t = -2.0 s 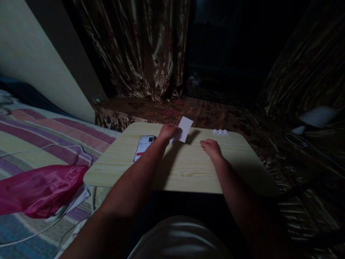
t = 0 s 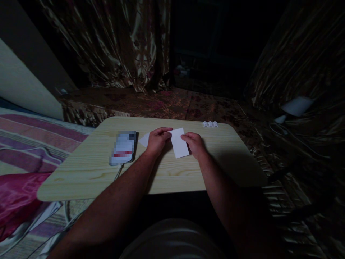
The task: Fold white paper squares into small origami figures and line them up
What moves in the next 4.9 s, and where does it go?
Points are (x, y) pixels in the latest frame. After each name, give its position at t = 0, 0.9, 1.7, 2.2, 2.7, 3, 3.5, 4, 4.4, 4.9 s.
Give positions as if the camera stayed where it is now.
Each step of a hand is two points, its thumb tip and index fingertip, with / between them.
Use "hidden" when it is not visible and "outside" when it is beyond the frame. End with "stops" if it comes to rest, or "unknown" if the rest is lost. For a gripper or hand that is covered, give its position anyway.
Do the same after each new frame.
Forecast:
small white paper sheet: (180, 142) (182, 142) (179, 145) (177, 144) (172, 148) (172, 147) (176, 141) (176, 135) (176, 134) (177, 140)
left hand: (172, 134)/(172, 130) (172, 134)/(170, 133) (169, 134)/(166, 132) (171, 132)/(169, 135) (173, 133)/(172, 135) (175, 134)/(174, 136) (176, 138)/(178, 132) (178, 138)/(177, 136) (177, 138)/(176, 129) (176, 140)/(177, 134)
right hand: (183, 135)/(184, 139) (183, 134)/(180, 138) (179, 141)/(174, 135) (179, 141)/(175, 133) (175, 144)/(175, 136) (175, 147)/(176, 132) (178, 141)/(181, 129) (178, 140)/(182, 129) (179, 140)/(184, 126) (183, 137)/(186, 136)

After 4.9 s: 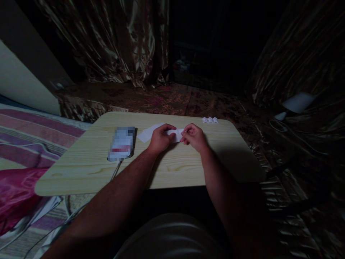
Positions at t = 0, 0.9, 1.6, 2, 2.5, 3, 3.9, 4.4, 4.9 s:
small white paper sheet: (176, 135) (176, 146) (177, 143) (178, 143) (178, 144) (178, 143) (177, 137) stops
left hand: (174, 135)/(175, 130) (178, 143)/(181, 139) (179, 139)/(179, 135) (180, 140)/(181, 136) (180, 139)/(180, 136) (180, 136)/(180, 135) (178, 132)/(177, 130) stops
right hand: (182, 133)/(185, 132) (185, 149)/(184, 146) (183, 138)/(185, 138) (183, 137)/(185, 137) (183, 137)/(184, 137) (182, 136)/(184, 134) (182, 133)/(183, 134) stops

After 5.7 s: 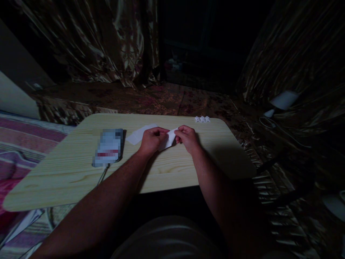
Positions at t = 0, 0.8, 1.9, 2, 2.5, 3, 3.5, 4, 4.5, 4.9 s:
left hand: (168, 135)/(169, 132) (169, 135)/(169, 132) (167, 134)/(167, 131) (167, 134)/(167, 131) (169, 134)/(168, 131) (169, 135)/(169, 132) (169, 136)/(169, 132) (167, 134)/(167, 131) (165, 133)/(165, 129) (163, 132)/(162, 128)
right hand: (175, 131)/(177, 133) (176, 130)/(179, 131) (172, 133)/(174, 133) (173, 133)/(174, 134) (171, 134)/(175, 136) (173, 133)/(178, 135) (184, 126)/(185, 127) (171, 134)/(174, 136) (169, 137)/(171, 139) (168, 138)/(169, 140)

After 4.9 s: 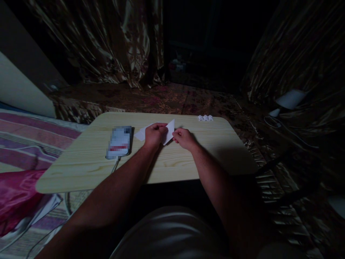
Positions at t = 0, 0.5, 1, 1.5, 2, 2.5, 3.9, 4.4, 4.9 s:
small white paper sheet: (169, 132) (170, 137) (167, 150) (164, 152) (163, 152) (163, 154) (165, 156) (168, 158) (168, 149)
left hand: (168, 128)/(167, 125) (169, 135)/(168, 130) (169, 147)/(168, 143) (168, 147)/(168, 143) (168, 146)/(168, 143) (163, 143)/(161, 142) (162, 142)/(159, 143) (168, 146)/(166, 145) (168, 147)/(167, 142)
right hand: (172, 134)/(173, 136) (175, 135)/(177, 136) (172, 148)/(172, 149) (169, 150)/(169, 152) (169, 149)/(168, 151) (168, 150)/(169, 152) (173, 149)/(172, 151) (171, 148)/(171, 147) (172, 145)/(175, 145)

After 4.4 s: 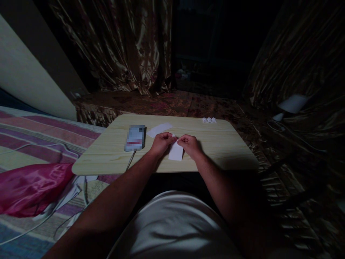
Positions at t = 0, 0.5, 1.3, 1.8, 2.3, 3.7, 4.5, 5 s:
small white paper sheet: (176, 150) (177, 142) (174, 145) (176, 144) (174, 142) (179, 145) stops
right hand: (179, 141)/(179, 141) (180, 139)/(182, 139) (183, 135)/(182, 138) (181, 138)/(181, 140) stops

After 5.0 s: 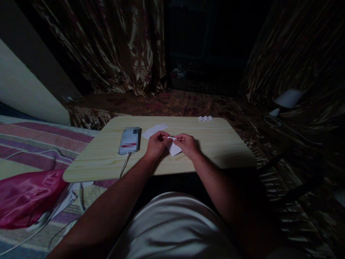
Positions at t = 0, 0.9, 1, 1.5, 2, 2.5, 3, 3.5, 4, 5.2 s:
left hand: (173, 139)/(169, 137) (173, 140)/(170, 137) (173, 140)/(170, 137) (171, 140)/(169, 138) (171, 140)/(169, 138) (171, 139)/(169, 138) (173, 141)/(171, 138) (173, 140)/(170, 139) (174, 140)/(171, 140) (173, 140)/(169, 144)

